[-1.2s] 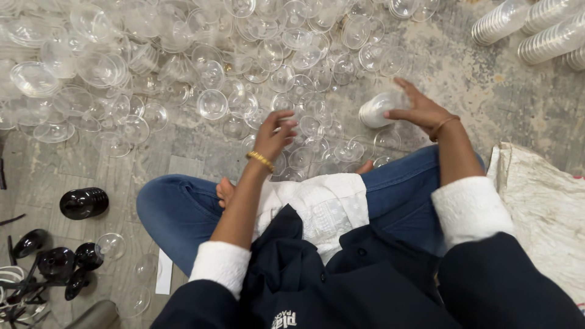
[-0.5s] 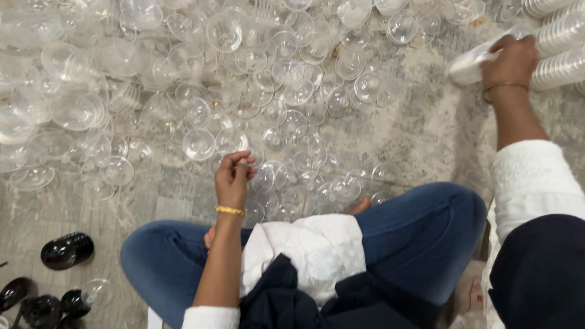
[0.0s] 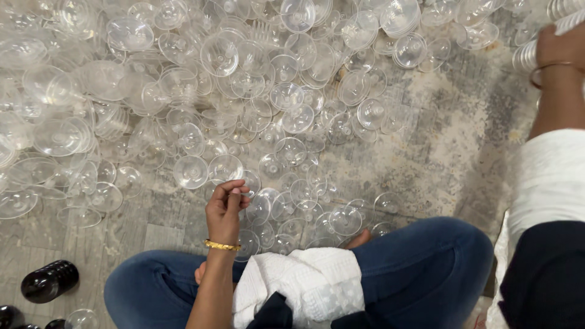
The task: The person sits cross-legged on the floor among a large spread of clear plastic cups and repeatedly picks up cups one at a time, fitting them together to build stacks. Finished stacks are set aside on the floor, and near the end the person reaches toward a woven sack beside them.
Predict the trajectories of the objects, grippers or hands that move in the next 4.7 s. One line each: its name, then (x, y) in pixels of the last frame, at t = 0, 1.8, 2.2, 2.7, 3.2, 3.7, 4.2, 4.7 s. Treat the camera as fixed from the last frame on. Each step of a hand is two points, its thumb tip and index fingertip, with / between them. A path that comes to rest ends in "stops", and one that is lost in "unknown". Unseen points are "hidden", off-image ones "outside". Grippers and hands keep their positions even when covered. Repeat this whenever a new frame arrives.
heap of loose clear cups: hidden (241, 46) (267, 140) (265, 180) stops
left hand: (236, 190)/(241, 183) (185, 19)/outside (224, 132)/(232, 102) (139, 180)/(121, 172) (224, 160)/(224, 135) (140, 129)/(108, 101) (260, 34)/(266, 23) (158, 122)/(142, 92)

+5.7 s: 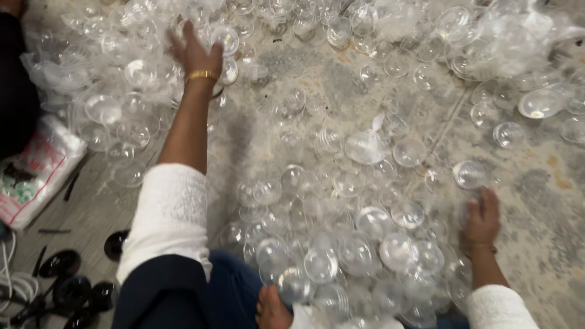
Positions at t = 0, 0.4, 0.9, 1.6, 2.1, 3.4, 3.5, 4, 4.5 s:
stack of clear cups: hidden hidden hidden hidden (371, 271) (364, 276) (364, 276) (368, 284) (336, 296)
left hand: (221, 35)/(183, 1) (308, 76)/(285, 39) (280, 181)/(263, 162) (334, 247)/(327, 217) (364, 267)/(358, 223) (375, 289)/(364, 223) (372, 283)/(362, 222) (377, 278)/(366, 229) (344, 292)/(344, 250)
right hand: (471, 200)/(480, 188) (395, 208)/(408, 184) (417, 247)/(409, 230) (365, 261)/(372, 238) (371, 268)/(389, 235) (376, 269)/(379, 244) (375, 271)/(379, 246) (376, 274)/(383, 250) (362, 285)/(355, 267)

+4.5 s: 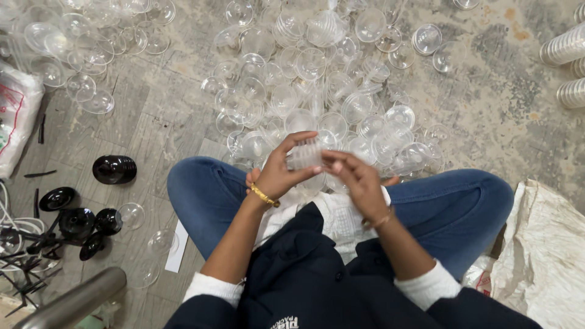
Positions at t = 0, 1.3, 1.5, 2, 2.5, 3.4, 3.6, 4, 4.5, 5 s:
stack of clear cups: (306, 155) (289, 159) (285, 155) (279, 133) (306, 140) (509, 60) (533, 13) stops
stack of clear cups: hidden hidden hidden hidden hidden (285, 127) (290, 129) (285, 121) (310, 121) (318, 116)
left hand: (320, 170)/(314, 133) (297, 162)/(299, 137) (291, 156)/(293, 135) (279, 138)/(280, 118) (293, 123)/(298, 112) (283, 124)/(279, 108) (292, 132)/(285, 112) (284, 114)/(273, 108) (303, 116)/(305, 94) (321, 130)/(313, 96)
right hand: (337, 163)/(329, 152) (320, 173)/(320, 154) (328, 158)/(317, 148) (330, 127)/(326, 117) (307, 175)/(318, 118) (504, 80)/(529, 72) (451, 79)/(474, 67) (373, 124)/(373, 113) (325, 123)/(318, 109) (334, 133)/(330, 112)

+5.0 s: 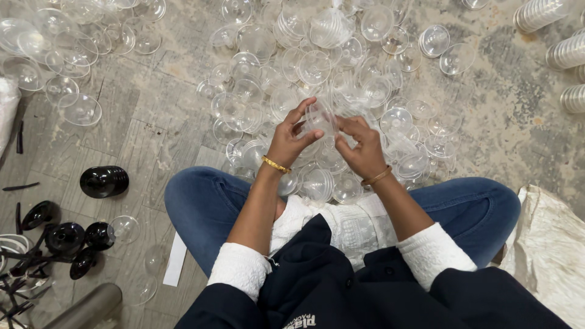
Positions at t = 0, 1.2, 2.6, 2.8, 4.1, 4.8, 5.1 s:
stack of clear cups: (320, 120) (294, 85) (312, 92) (314, 97) (339, 134) (327, 135) (408, 123)
left hand: (322, 135)/(314, 99) (315, 104)/(295, 77) (328, 120)/(320, 84) (328, 125)/(324, 89) (337, 149)/(343, 114) (309, 135)/(316, 107) (369, 116)/(373, 94)
right hand: (336, 138)/(332, 116) (332, 59)/(339, 32) (335, 108)/(334, 99) (337, 102)/(338, 94) (364, 137)/(360, 127) (319, 175)/(337, 123) (397, 145)/(424, 113)

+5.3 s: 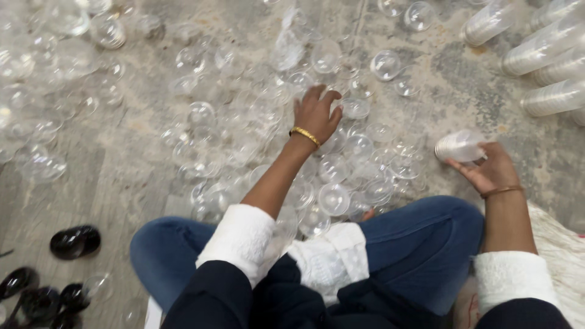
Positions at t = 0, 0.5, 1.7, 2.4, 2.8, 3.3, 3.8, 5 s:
stack of clear cups: (460, 147) (506, 37) stops
stack of clear cups: hidden hidden hidden hidden hidden (241, 142) (238, 145) (289, 156)
single clear plastic cup: hidden hidden hidden hidden hidden (133, 258) (112, 241) (112, 241)
left hand: (342, 111)/(340, 97) (321, 93)/(328, 73) (306, 69)/(311, 65) (254, 130)/(254, 124) (252, 152)/(257, 144) (252, 144)/(246, 135) (225, 138)/(233, 129) (294, 168)/(283, 136)
right hand: (480, 139)/(470, 132) (517, 52)/(510, 53) (363, 149)/(368, 135) (317, 154)/(314, 144) (305, 129)/(307, 122) (189, 266)/(165, 246) (307, 187)/(303, 170) (296, 142)/(289, 141)

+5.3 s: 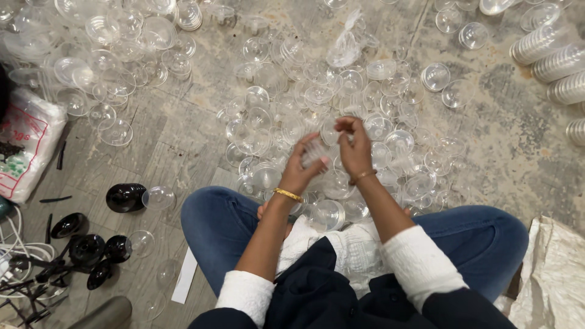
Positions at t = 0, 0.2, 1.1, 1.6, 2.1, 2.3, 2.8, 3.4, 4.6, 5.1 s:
stack of clear cups: (316, 152) (294, 146) (307, 149) (319, 152) (314, 156) (330, 159) (487, 184) (534, 78) hidden hidden
heap of loose clear cups: (338, 133) (338, 133) (338, 133) (338, 133) (338, 133) (338, 133) (338, 133) (340, 155) (351, 137) (356, 127)
left hand: (323, 160)/(313, 132) (306, 149)/(293, 128) (321, 149)/(309, 137) (313, 144)/(316, 130) (297, 137)/(318, 137) (308, 137)/(331, 142) (285, 156)/(277, 135) (252, 183)/(238, 157) (288, 85)/(275, 64) (330, 93)/(327, 86)
right hand: (339, 137)/(336, 123) (320, 121)/(330, 111) (352, 115)/(361, 99) (339, 158)/(335, 141) (345, 169)/(347, 131) (322, 192)/(327, 157) (484, 178)/(495, 168) (423, 148)/(451, 139) (423, 46)/(429, 31) (389, 128)/(369, 138)

